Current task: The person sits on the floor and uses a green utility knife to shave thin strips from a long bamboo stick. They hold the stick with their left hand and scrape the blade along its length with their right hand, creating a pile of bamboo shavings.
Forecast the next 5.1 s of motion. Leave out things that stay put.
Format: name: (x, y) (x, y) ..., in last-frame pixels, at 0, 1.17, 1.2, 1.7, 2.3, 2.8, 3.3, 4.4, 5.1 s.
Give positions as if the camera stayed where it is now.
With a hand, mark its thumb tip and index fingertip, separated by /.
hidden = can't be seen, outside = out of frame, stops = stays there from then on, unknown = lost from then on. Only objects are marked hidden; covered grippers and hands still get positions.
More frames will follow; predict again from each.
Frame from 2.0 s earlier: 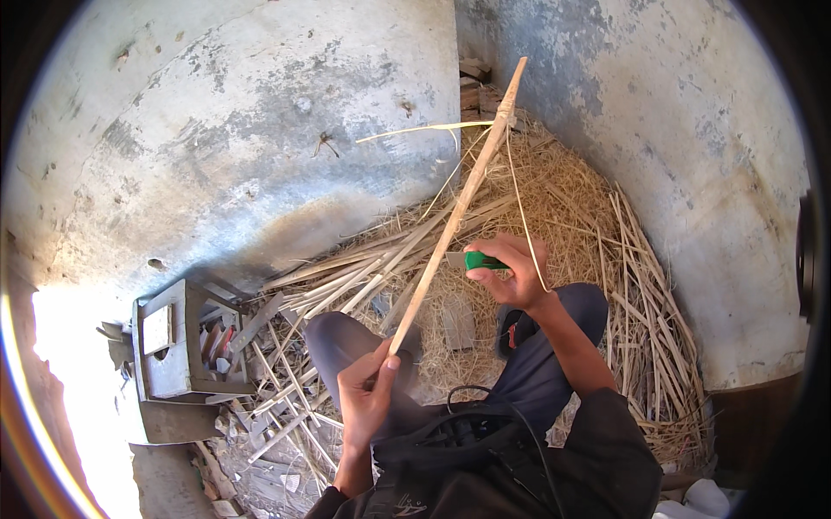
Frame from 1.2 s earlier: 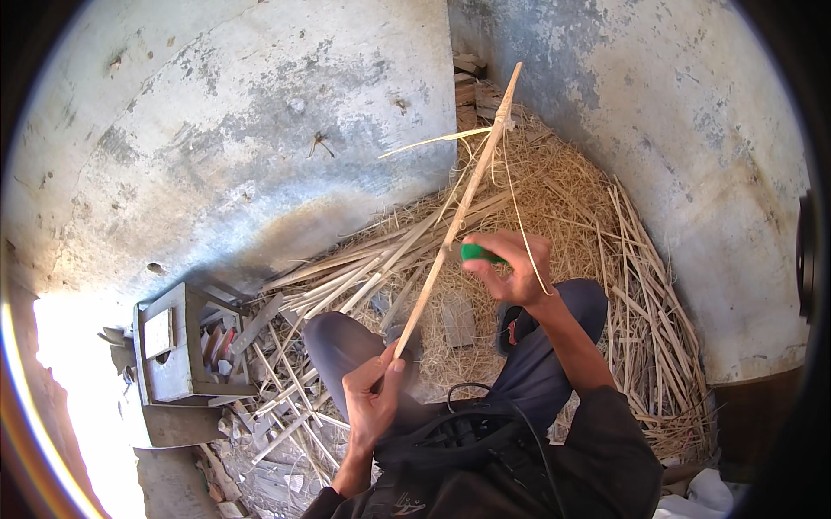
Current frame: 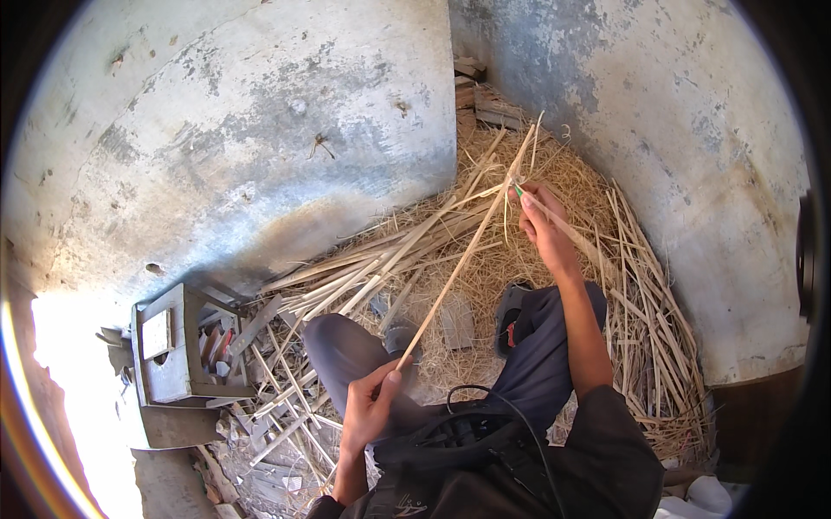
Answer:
long bamboo stick: (467, 253) (445, 219) (445, 219) (440, 228) (449, 257) (454, 257) (457, 246) (457, 218) (454, 220)
green utility knife: (519, 192) (460, 258) (459, 257) (465, 245) (499, 209) (500, 193) (497, 204) (465, 263) (464, 259)
left hand: (397, 373)/(405, 358) (389, 353)/(401, 379) (389, 353)/(401, 378) (391, 355)/(405, 357) (393, 370)/(406, 373) (393, 367)/(408, 366) (396, 363)/(412, 358) (397, 349)/(400, 330) (397, 352)/(403, 338)
right hand: (523, 193)/(510, 194) (450, 267)/(458, 249) (450, 266)/(458, 249) (454, 254)/(463, 240) (486, 209)/(498, 206) (507, 194)/(494, 210) (501, 207)/(487, 221) (453, 278)/(463, 254) (452, 272)/(464, 251)

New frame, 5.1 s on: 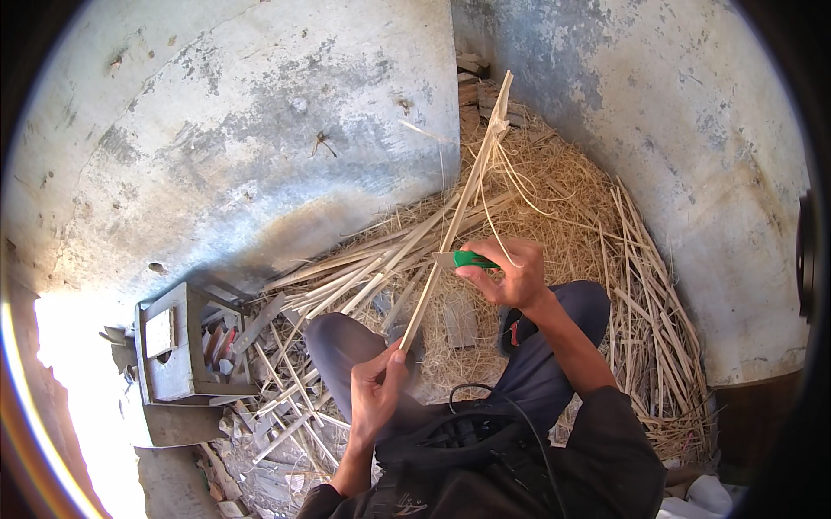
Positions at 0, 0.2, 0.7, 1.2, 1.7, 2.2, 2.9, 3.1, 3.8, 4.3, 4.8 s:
long bamboo stick: (457, 219) (455, 222) (449, 236) (449, 232) (449, 239) (459, 250) (454, 247) (452, 250) (416, 262) (436, 259) (441, 262)
green utility knife: (467, 259) (467, 258) (488, 226) (486, 231) (484, 239) (484, 267) (476, 258) (479, 252) (513, 207) (459, 275) (464, 266)
left hand: (399, 353)/(405, 338) (397, 353)/(407, 339) (398, 356)/(407, 345) (411, 362)/(414, 352) (441, 299)/(451, 290) (440, 304)/(454, 312) (437, 309)/(451, 321) (437, 309)/(449, 323) (403, 329)/(422, 345) (421, 319)/(435, 333) (427, 323)/(437, 338)
right hand: (455, 272)/(467, 251) (455, 270)/(467, 250) (475, 236)/(485, 226) (470, 241)/(478, 225) (469, 249)/(479, 232) (467, 283)/(476, 256) (464, 271)/(477, 246) (467, 262)/(478, 242) (501, 207)/(510, 211) (445, 291)/(457, 268) (452, 280)/(466, 258)

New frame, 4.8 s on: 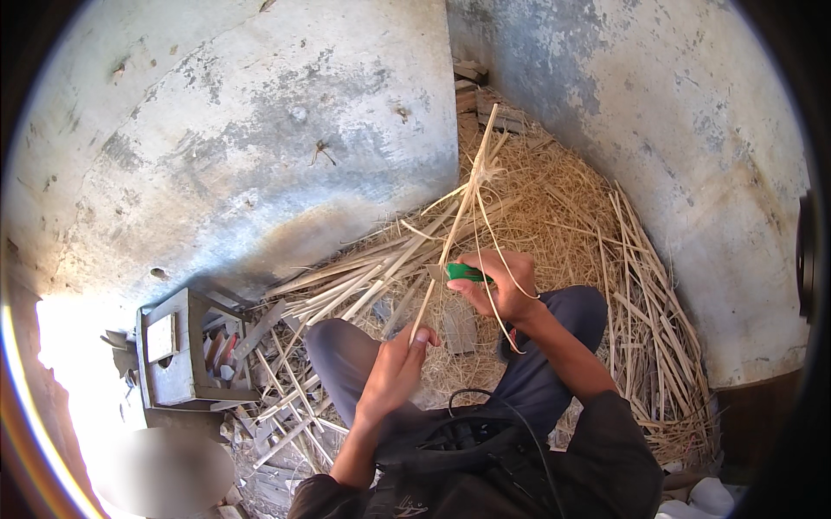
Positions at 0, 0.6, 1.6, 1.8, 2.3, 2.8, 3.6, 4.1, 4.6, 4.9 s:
long bamboo stick: (438, 269) (431, 275) (435, 286) (434, 287) (424, 278) (425, 267) (429, 269) (425, 273) (423, 279) (429, 287)
green utility knife: (460, 272) (461, 261) (493, 226) (493, 229) (489, 240) (448, 281) (454, 272) (451, 269) (453, 264) (488, 228)
left hand: (423, 329)/(434, 344) (419, 330)/(427, 345) (419, 347)/(425, 353) (418, 341)/(424, 344) (404, 326)/(424, 346) (398, 316)/(429, 343) (402, 318)/(416, 357) (405, 320)/(412, 356) (405, 323)/(411, 353) (409, 337)/(411, 362)
right hand: (448, 286)/(461, 264) (452, 273)/(466, 257) (478, 227)/(483, 225) (492, 217)/(480, 242) (475, 243)/(474, 240) (436, 295)/(446, 273) (444, 284)/(456, 265) (445, 281)/(459, 263) (446, 273)/(460, 259) (475, 231)/(489, 226)

